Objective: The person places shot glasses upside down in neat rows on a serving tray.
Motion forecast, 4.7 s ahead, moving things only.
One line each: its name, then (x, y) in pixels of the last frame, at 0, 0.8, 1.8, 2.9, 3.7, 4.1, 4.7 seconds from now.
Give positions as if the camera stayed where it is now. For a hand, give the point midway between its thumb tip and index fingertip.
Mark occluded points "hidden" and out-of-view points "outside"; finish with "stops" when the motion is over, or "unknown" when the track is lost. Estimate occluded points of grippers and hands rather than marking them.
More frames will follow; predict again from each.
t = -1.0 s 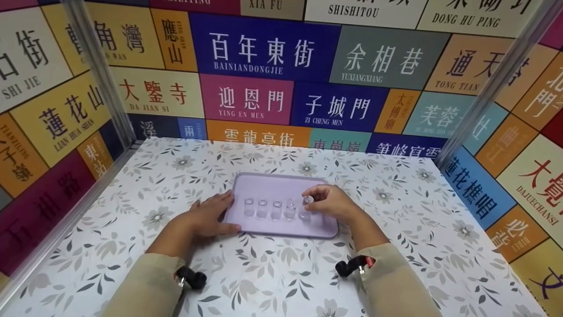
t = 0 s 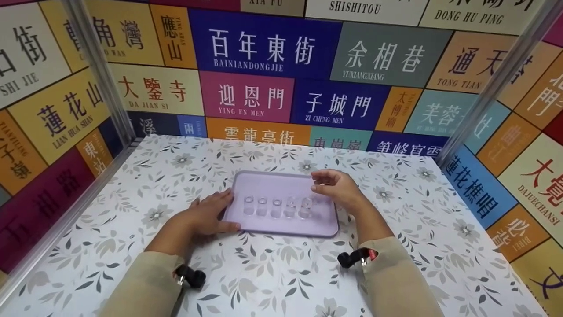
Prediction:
clear shot glass: hidden (338, 186) (338, 185) (325, 177) (329, 182) (331, 180) (323, 189)
right hand: (317, 178) (341, 164) (342, 181) (327, 177) (332, 183) (336, 180) (337, 179)

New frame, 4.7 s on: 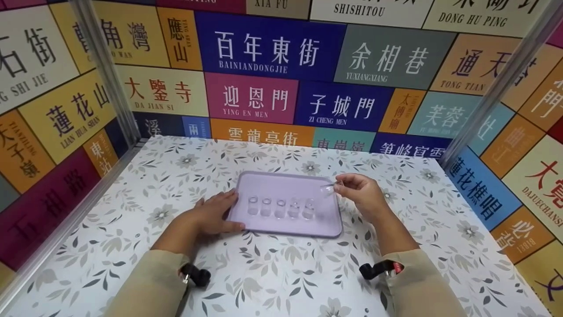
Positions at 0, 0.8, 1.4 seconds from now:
clear shot glass: (327, 189) (331, 192) (323, 209)
right hand: (340, 180) (333, 186) (325, 200)

